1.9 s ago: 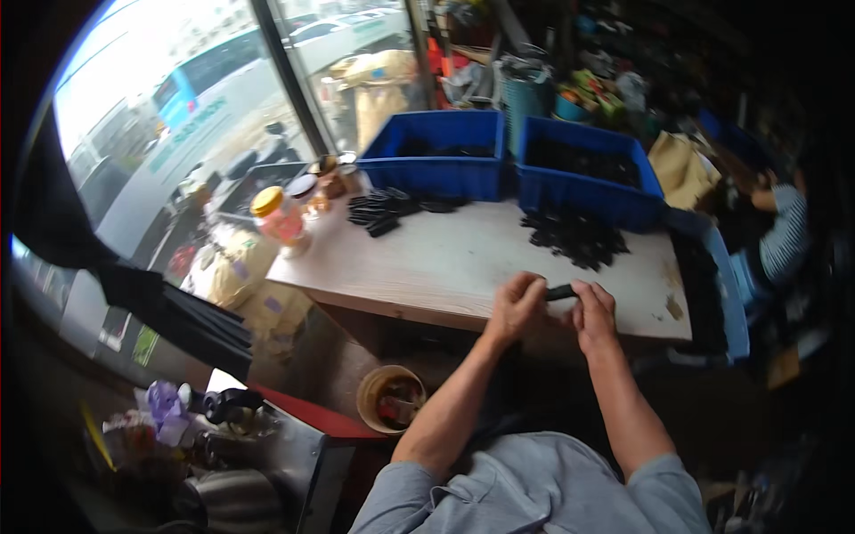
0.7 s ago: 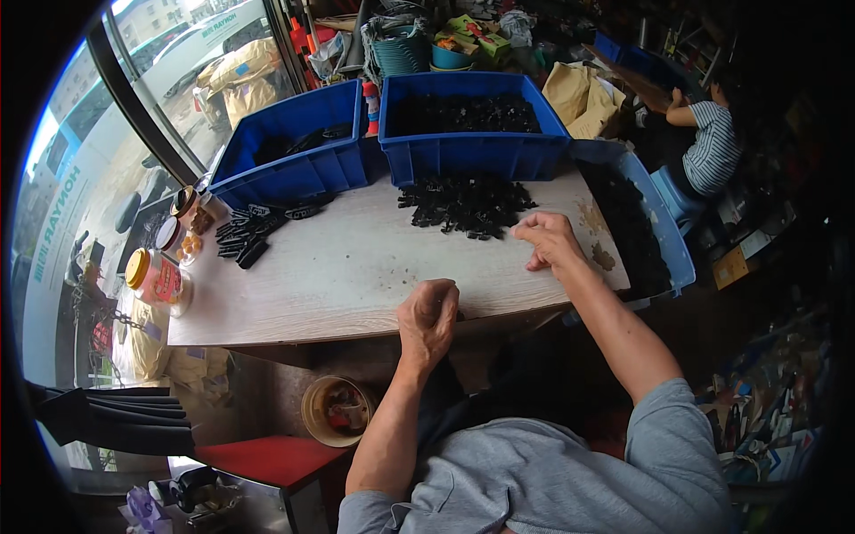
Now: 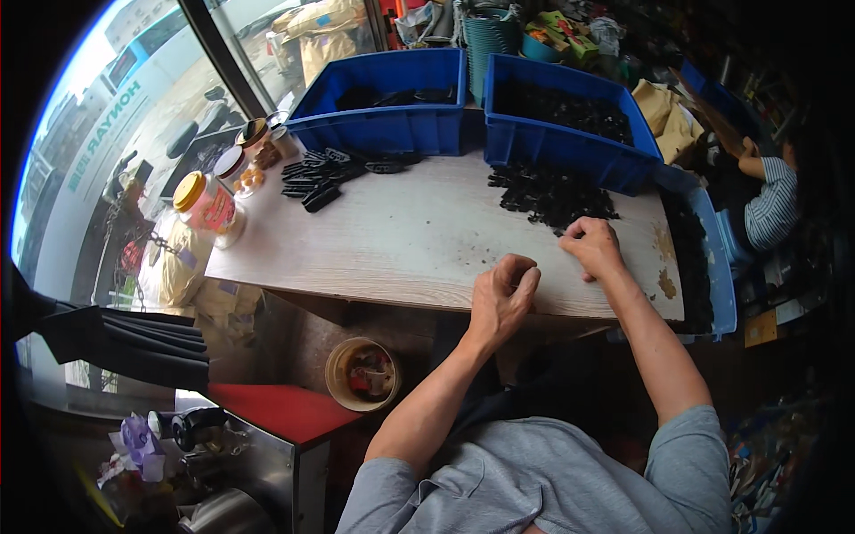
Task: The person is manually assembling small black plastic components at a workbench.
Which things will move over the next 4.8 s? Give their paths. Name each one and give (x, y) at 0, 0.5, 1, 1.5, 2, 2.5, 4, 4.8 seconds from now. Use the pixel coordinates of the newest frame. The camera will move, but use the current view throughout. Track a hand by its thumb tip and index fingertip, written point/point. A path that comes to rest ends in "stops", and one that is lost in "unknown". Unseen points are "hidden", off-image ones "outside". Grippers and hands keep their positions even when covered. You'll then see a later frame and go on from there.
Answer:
black oblong plastic housing: (321, 199) (321, 199) (321, 199) (346, 197) (392, 227) (411, 235) (510, 264) (512, 268)
small black plastic clip: (560, 234) (542, 248) (521, 252) (525, 250) (526, 250) (518, 251) hidden hidden
left hand: (536, 272)/(532, 270) (535, 242)/(532, 249) (504, 239)/(502, 242) (331, 196)/(327, 198) (387, 235)/(380, 226) (402, 246)/(399, 228) (519, 269)/(515, 258) (503, 259)/(505, 263)
right hand: (564, 239)/(570, 240) (544, 258)/(547, 255) (531, 254)/(533, 253) (536, 248)/(538, 253) (536, 249)/(537, 253) (529, 252)/(532, 254) (531, 259)/(533, 253) (519, 259)/(534, 277)

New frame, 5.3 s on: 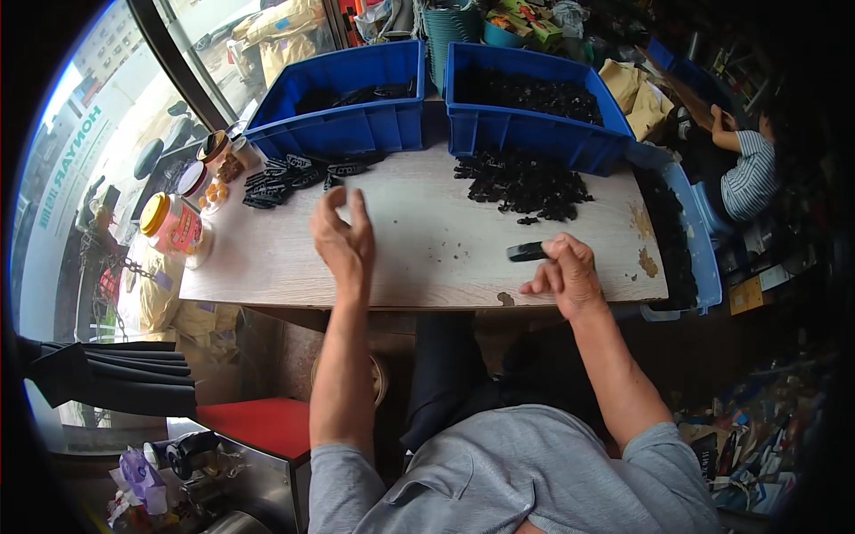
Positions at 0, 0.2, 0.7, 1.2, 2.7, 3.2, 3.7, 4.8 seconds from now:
black oblong plastic housing: (529, 251) (614, 204) hidden hidden hidden hidden hidden hidden
black oblong plastic housing: (333, 183) (331, 187) (396, 213) (418, 227) (413, 232) (416, 224) (483, 256) (488, 265)
small black plastic clip: (528, 220) (528, 220) (528, 220) (524, 222) (486, 252) (490, 244) hidden hidden
left hand: (356, 192)/(342, 191) (333, 189)/(320, 185) (383, 233)/(393, 212) (412, 246)/(417, 232) (479, 244)/(482, 249) (407, 235)/(399, 217) (495, 260)/(491, 247) (478, 257)/(481, 259)
right hand: (547, 242)/(556, 263) (631, 198)/(623, 220) (586, 200)/(586, 205) (533, 226)/(534, 218) (495, 250)/(496, 243) (506, 238)/(505, 241) (506, 243)/(504, 239) (494, 253)/(509, 271)

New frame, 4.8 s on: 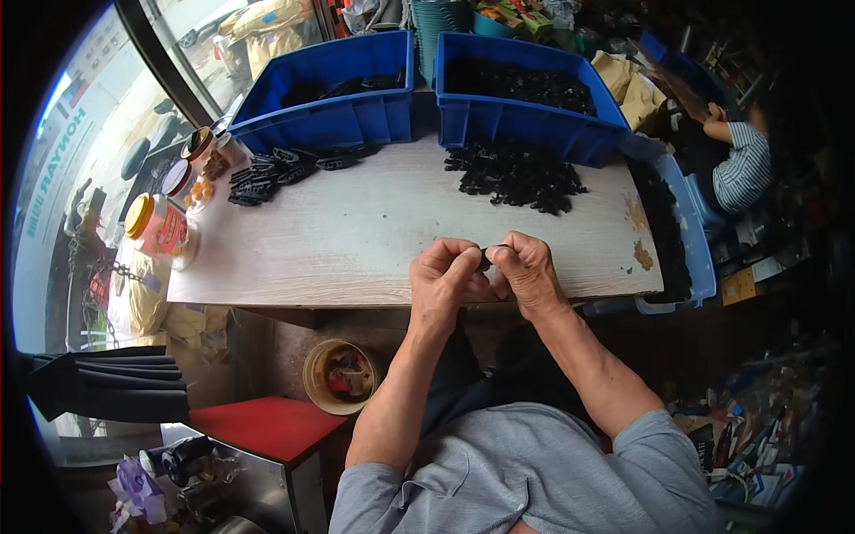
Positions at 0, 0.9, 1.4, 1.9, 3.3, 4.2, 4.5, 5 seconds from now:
black oblong plastic housing: (337, 163) (337, 163) (337, 163) (337, 163) (337, 163) (337, 163) (337, 163) (330, 185)
small black plastic clip: hidden hidden hidden hidden (534, 210) (527, 220) (513, 224) (512, 230)
left hand: (474, 251)/(476, 253) (480, 256)/(483, 256) (487, 263)/(489, 260) (490, 267)/(491, 265) (493, 270)/(493, 266) (521, 212)/(520, 218) (504, 218)/(505, 226) (355, 161)/(354, 138)
right hand: (491, 247)/(505, 265) (566, 208)/(569, 212) (553, 215)/(557, 217) (541, 207)/(549, 211) (538, 215)/(540, 213) (531, 217)/(529, 219) (518, 224)/(517, 223) (523, 229)/(523, 232)

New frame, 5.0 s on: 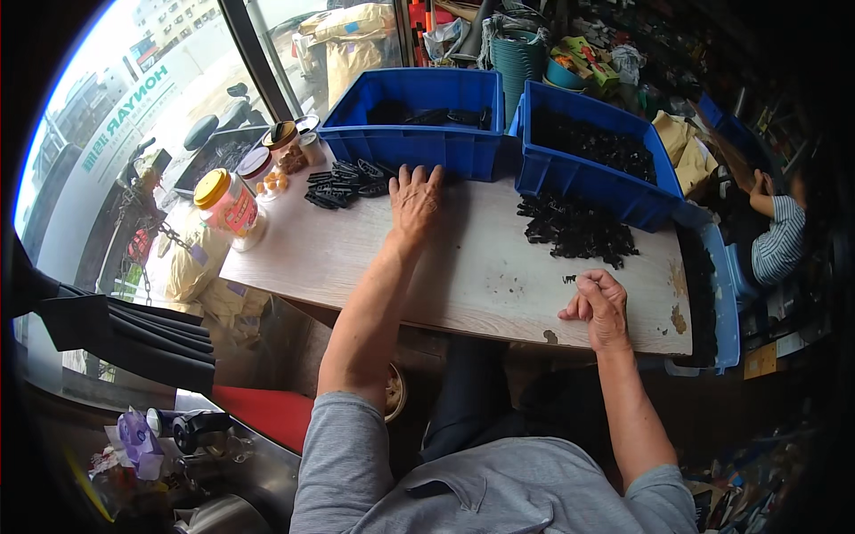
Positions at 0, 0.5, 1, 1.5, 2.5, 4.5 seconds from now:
black oblong plastic housing: hidden (466, 216) (484, 239) (496, 246) (558, 288) hidden
black oblong plastic housing: (411, 205) (403, 229) (414, 235) stops
left hand: (436, 187)/(438, 165) (457, 236)/(465, 216) (472, 262)/(482, 246) (489, 255)/(490, 240) (569, 293)/(568, 285) (566, 270)/(572, 265)
right hand: (579, 279)/(578, 281) (586, 279)/(583, 282) (584, 280)/(580, 283) (581, 279)/(580, 280) (579, 286)/(578, 282) (617, 272)/(613, 272)

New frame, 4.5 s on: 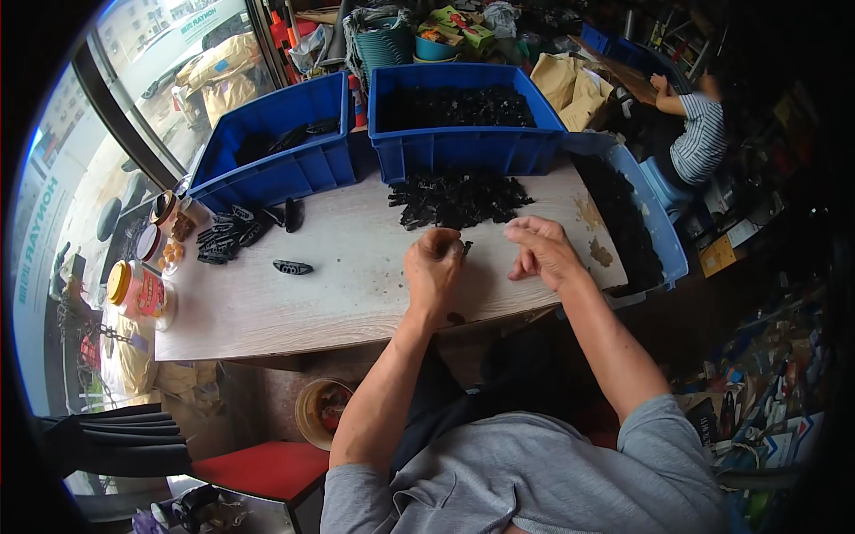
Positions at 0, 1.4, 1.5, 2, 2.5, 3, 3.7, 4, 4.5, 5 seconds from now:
black oblong plastic housing: (293, 267) (296, 267) (294, 265) (290, 274) (406, 284) (438, 283) stops
small black plastic clip: (466, 247) (481, 260) (482, 261) (484, 260) (456, 258) hidden hidden hidden hidden hidden
left hand: (457, 246)/(461, 240) (298, 276)/(291, 256) (295, 269)/(289, 249) (298, 277)/(289, 270) (419, 285)/(410, 274) (460, 281)/(453, 273) (437, 269)/(446, 277) stops
right hand: (511, 230)/(509, 231) (489, 250)/(491, 255) (490, 250)/(492, 254) (494, 249)/(495, 255) (470, 250)/(468, 253) (458, 266)/(457, 264) (454, 270)/(456, 268) stops

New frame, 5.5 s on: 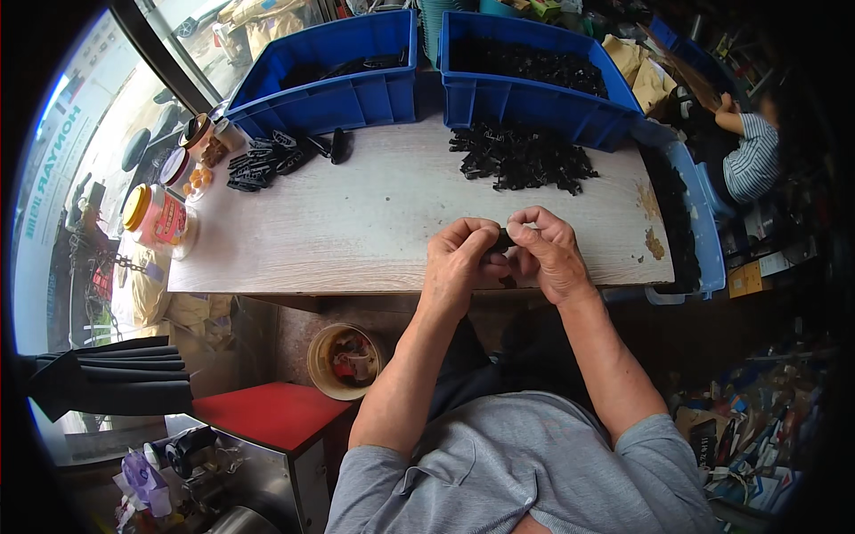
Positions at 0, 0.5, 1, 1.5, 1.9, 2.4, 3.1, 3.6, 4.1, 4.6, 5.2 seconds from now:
black oblong plastic housing: (502, 240) (497, 244) (585, 194) hidden hidden hidden hidden hidden hidden hidden hidden
black oblong plastic housing: (339, 146) (339, 146) (339, 146) (339, 146) (339, 146) (339, 146) (339, 146) (339, 146) (338, 137) (355, 146) (359, 145)
small black plastic clip: hidden hidden hidden hidden (566, 188) (564, 201) (548, 214) (534, 221) (537, 224) stops
left hand: (491, 229)/(498, 232) (484, 235)/(487, 229) (497, 243)/(500, 235) (498, 246)/(502, 239) (502, 250)/(506, 243) (523, 233)/(519, 223) (537, 208)/(535, 205) (523, 200)/(524, 202) (362, 155)/(347, 138) (347, 158)/(341, 149) (356, 155)/(344, 147)
right hand: (511, 225)/(513, 229) (502, 228)/(511, 250) (606, 189)/(601, 211) (585, 184)/(588, 191) (568, 189)/(574, 193) (573, 203)/(576, 212) (555, 202)/(554, 220) (543, 212)/(542, 207) (551, 215)/(550, 218) (555, 217)/(553, 221) (557, 219)/(555, 222)

